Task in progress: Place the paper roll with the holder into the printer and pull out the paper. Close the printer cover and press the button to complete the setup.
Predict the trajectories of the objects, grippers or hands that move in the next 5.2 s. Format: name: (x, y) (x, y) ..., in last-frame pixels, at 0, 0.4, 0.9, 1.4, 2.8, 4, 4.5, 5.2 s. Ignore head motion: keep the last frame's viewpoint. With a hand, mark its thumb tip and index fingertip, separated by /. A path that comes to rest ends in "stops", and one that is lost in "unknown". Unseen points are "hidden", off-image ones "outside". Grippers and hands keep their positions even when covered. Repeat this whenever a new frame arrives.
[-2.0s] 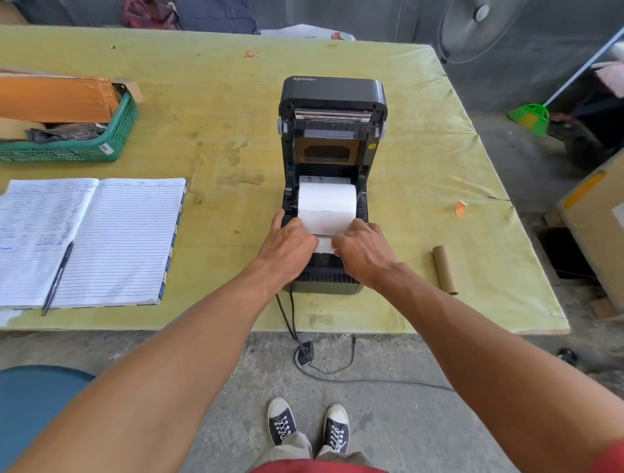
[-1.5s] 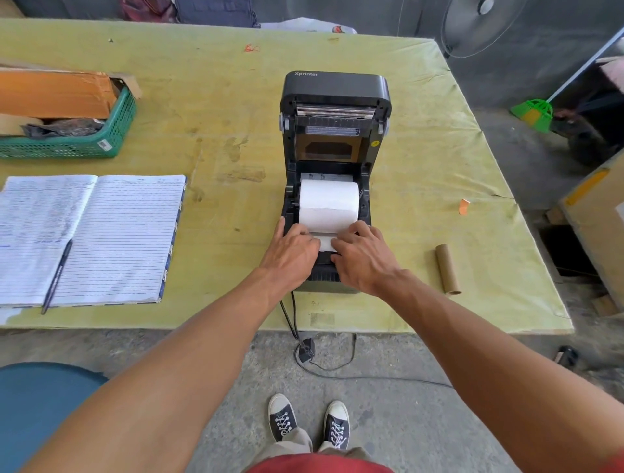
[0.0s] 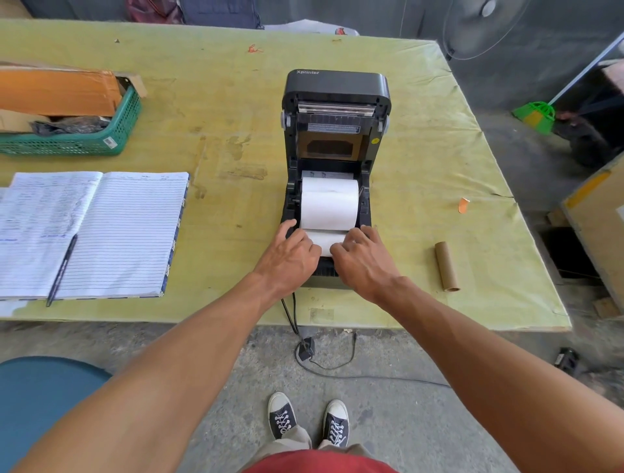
white paper roll: (330, 205) (332, 211) (338, 217) (329, 221) (319, 220) (314, 314) stops
left hand: (296, 254)/(297, 262) (304, 265)/(305, 275) (292, 288)/(304, 291) (284, 277)/(312, 248) (304, 281)/(295, 294) (287, 160)/(289, 153) (297, 54)/(296, 94) (286, 107)/(296, 147)
right hand: (351, 270)/(351, 271) (352, 279)/(351, 280) (338, 298)/(338, 266) (348, 289)/(331, 260) (348, 272)/(345, 263) (391, 191)/(381, 180) (393, 56)/(395, 91) (383, 117)/(376, 149)

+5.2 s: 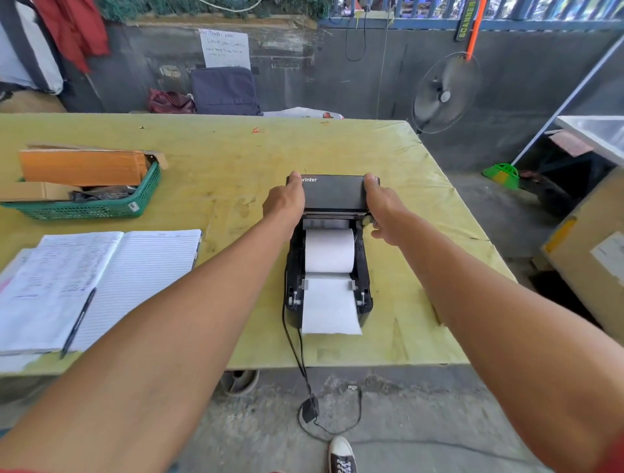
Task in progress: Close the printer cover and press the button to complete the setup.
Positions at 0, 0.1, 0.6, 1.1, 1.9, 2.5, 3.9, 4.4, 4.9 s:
black label printer with hinged cover: (333, 207) (333, 215) (330, 247) (330, 258) stops
left hand: (293, 173)/(301, 202) (293, 185)/(300, 214) (294, 255)/(298, 266) (291, 277)/(295, 283) (294, 275)/(290, 287) stops
right hand: (369, 177)/(366, 202) (369, 190)/(367, 214) (368, 248)/(359, 258) (362, 271)/(359, 282) (363, 272)/(366, 286) (363, 275)/(376, 292) stops

